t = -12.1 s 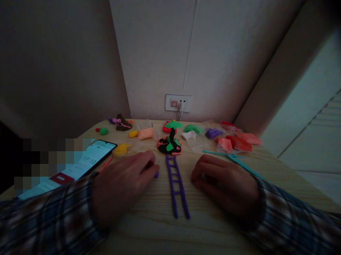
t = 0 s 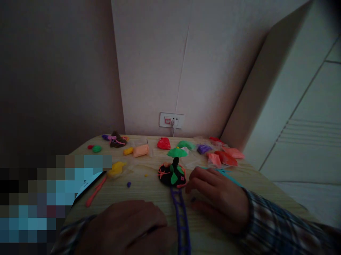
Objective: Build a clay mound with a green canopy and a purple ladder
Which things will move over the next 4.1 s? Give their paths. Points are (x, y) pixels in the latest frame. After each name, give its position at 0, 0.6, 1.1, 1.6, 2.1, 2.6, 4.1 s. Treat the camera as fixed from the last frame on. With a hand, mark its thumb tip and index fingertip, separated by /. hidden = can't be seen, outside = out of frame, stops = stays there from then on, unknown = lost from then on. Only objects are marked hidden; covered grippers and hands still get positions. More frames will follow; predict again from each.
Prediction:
purple clay strip: hidden (158, 208) (167, 211) (171, 214) (170, 218) (171, 220) (174, 224)
right hand: (191, 198)/(187, 195) (196, 190)/(191, 197) (179, 229)/(170, 236) (177, 223)/(168, 213) (178, 227)/(174, 220) (185, 223)/(186, 239) (182, 230)/(183, 243)

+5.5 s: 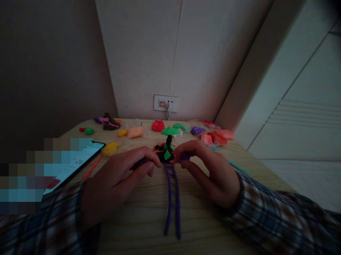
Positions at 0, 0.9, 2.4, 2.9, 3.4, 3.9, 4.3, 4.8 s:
small purple clay piece: (185, 157) hidden (193, 171) (190, 169) (188, 167) hidden hidden hidden
left hand: (153, 162)/(158, 169) (151, 170)/(158, 179) (149, 171)/(157, 178) (142, 171)/(140, 175) (144, 172)/(140, 171) (148, 173)/(143, 174) stops
right hand: (183, 161)/(176, 159) (191, 154)/(183, 163) (188, 173)/(190, 175) (189, 168)/(187, 176) (191, 164)/(185, 172) (192, 166)/(186, 172) (195, 167)/(190, 172) (193, 173)/(191, 180)

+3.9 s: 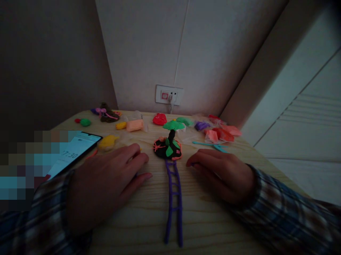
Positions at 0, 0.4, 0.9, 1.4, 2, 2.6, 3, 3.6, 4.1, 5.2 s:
left hand: (146, 171)/(142, 170) (146, 171)/(143, 170) (146, 171)/(143, 169) (145, 172)/(143, 170) (143, 170)/(144, 171) (140, 170)/(150, 163) (136, 168)/(152, 166) (136, 166)/(150, 166) (141, 169)/(148, 169) (131, 165)/(148, 169)
right hand: (196, 165)/(188, 170) (199, 165)/(193, 170) (197, 173)/(194, 179) (195, 171)/(189, 176) (195, 166)/(189, 166) (192, 168)/(197, 171) (201, 161)/(187, 164) (197, 161)/(187, 166) (194, 165)/(190, 170) (193, 163)/(189, 167)

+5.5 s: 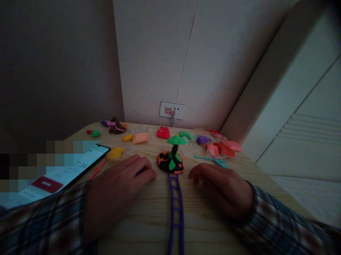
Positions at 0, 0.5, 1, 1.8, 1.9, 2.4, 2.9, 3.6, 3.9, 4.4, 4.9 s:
black clay mound with green canopy and purple ladder: (170, 162) (170, 162) (170, 162) (170, 162) (170, 162) (170, 162) (170, 162) (170, 162) (170, 161) (168, 147) (168, 148)
left hand: (138, 176)/(153, 181) (142, 178)/(153, 181) (141, 177)/(154, 180) (141, 178)/(153, 180) (141, 179)/(153, 180) (139, 177)/(155, 178) (142, 175)/(154, 182) (140, 194)/(149, 206) (141, 194)/(151, 205) (142, 187)/(155, 192) (142, 186)/(155, 193)
right hand: (200, 179)/(190, 182) (195, 180)/(193, 185) (197, 180)/(190, 186) (195, 180)/(191, 188) (196, 180)/(191, 187) (198, 179)/(189, 181) (201, 171)/(191, 176) (179, 157)/(178, 151) (172, 155)/(174, 152) (169, 140)/(173, 140) (177, 144)/(180, 140)

